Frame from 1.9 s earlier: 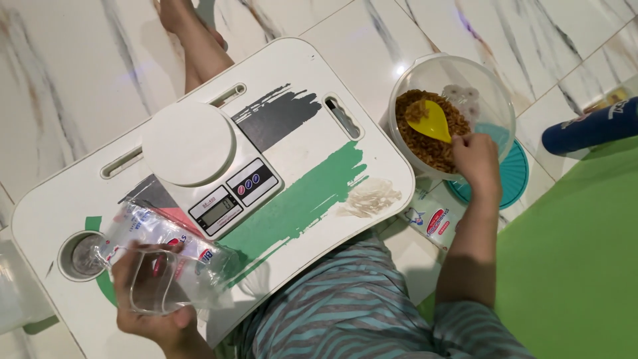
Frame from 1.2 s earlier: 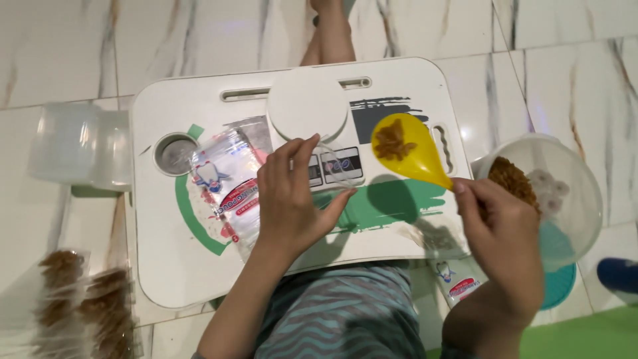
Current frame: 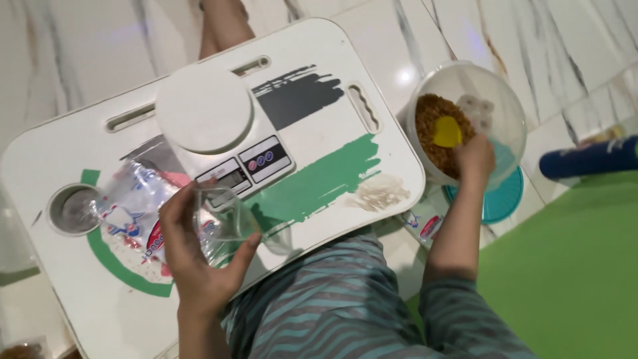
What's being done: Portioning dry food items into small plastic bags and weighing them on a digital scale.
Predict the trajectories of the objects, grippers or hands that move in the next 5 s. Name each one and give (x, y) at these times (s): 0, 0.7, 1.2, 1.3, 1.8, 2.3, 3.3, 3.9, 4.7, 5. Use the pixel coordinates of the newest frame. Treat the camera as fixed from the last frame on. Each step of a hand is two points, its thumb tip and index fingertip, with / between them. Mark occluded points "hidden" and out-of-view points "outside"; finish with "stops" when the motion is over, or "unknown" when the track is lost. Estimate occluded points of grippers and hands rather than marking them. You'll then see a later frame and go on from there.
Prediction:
yellow plastic scoop: (448, 133) (450, 106) (299, 141) (273, 161) (423, 90) (452, 102) (462, 105) (444, 132) (450, 137) (461, 134)
small clear zip pouch: (225, 219) (227, 217) (257, 191) (257, 189) (167, 143) (174, 105) (176, 87) (182, 85) (265, 184) (275, 185)
left hand: (254, 231)/(190, 187) (265, 231)/(195, 183) (290, 199)/(223, 166) (290, 198)/(223, 165) (226, 149)/(78, 98) (225, 105)/(138, 53) (244, 91)/(94, 37) (242, 92)/(119, 37) (297, 207)/(251, 133) (306, 209)/(271, 144)
right hand: (460, 148)/(466, 152) (480, 131)/(479, 156) (371, 156)/(367, 153) (350, 177)/(345, 160) (464, 123)/(463, 122) (484, 130)/(479, 139) (492, 131)/(488, 141) (462, 142)/(472, 144) (471, 161)/(474, 170) (488, 165)/(491, 177)

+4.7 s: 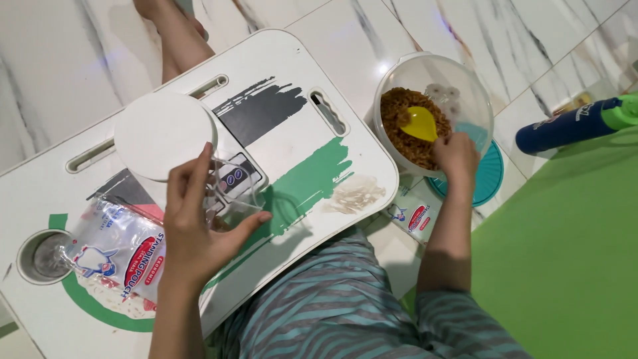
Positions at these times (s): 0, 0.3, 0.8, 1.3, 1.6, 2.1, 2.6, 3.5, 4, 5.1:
yellow plastic scoop: (420, 124) (428, 119) (351, 115) (312, 137) (401, 92) (431, 106) (436, 105) (424, 133) (404, 138) (404, 138)
small clear zip pouch: (229, 196) (241, 196) (269, 184) (263, 182) (148, 150) (115, 137) (109, 143) (119, 133) (214, 223) (230, 264)
left hand: (267, 215)/(206, 147) (276, 216)/(231, 156) (297, 202)/(246, 158) (293, 200)/(230, 154) (208, 168)/(86, 117) (172, 134)/(29, 107) (130, 147)/(7, 127) (178, 131)/(41, 103) (235, 229)/(181, 182) (233, 262)/(224, 264)
right hand: (445, 144)/(449, 153) (459, 147)/(463, 158) (404, 142)/(396, 136) (372, 161)/(362, 148) (443, 123)/(438, 136) (466, 131)/(460, 142) (472, 129)/(467, 138) (449, 150)/(446, 152) (318, 182)/(304, 166) (233, 258)/(232, 265)

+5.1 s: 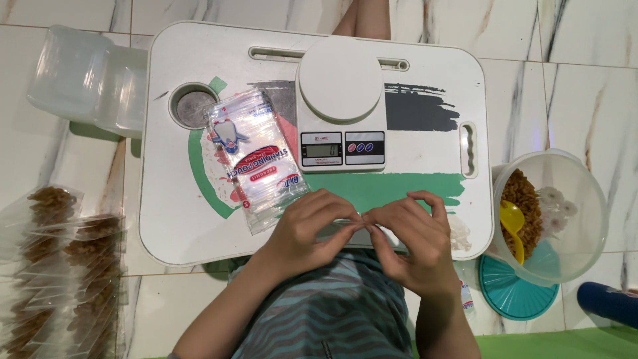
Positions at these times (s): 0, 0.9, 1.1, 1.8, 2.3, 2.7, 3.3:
small clear zip pouch: (361, 224) (368, 226) (368, 226) (379, 233) (379, 240) (358, 228) outside
left hand: (360, 224)/(355, 220) (356, 221)/(354, 220) (356, 217)/(356, 219) (364, 231)/(359, 226) (357, 240)/(359, 233) (345, 220)/(341, 218) outside
right hand: (370, 222)/(367, 227) (386, 218)/(379, 225) (381, 217)/(376, 224) (400, 220)/(395, 230) (406, 227)/(402, 235) (383, 232)/(398, 207) (456, 203)/(473, 182)

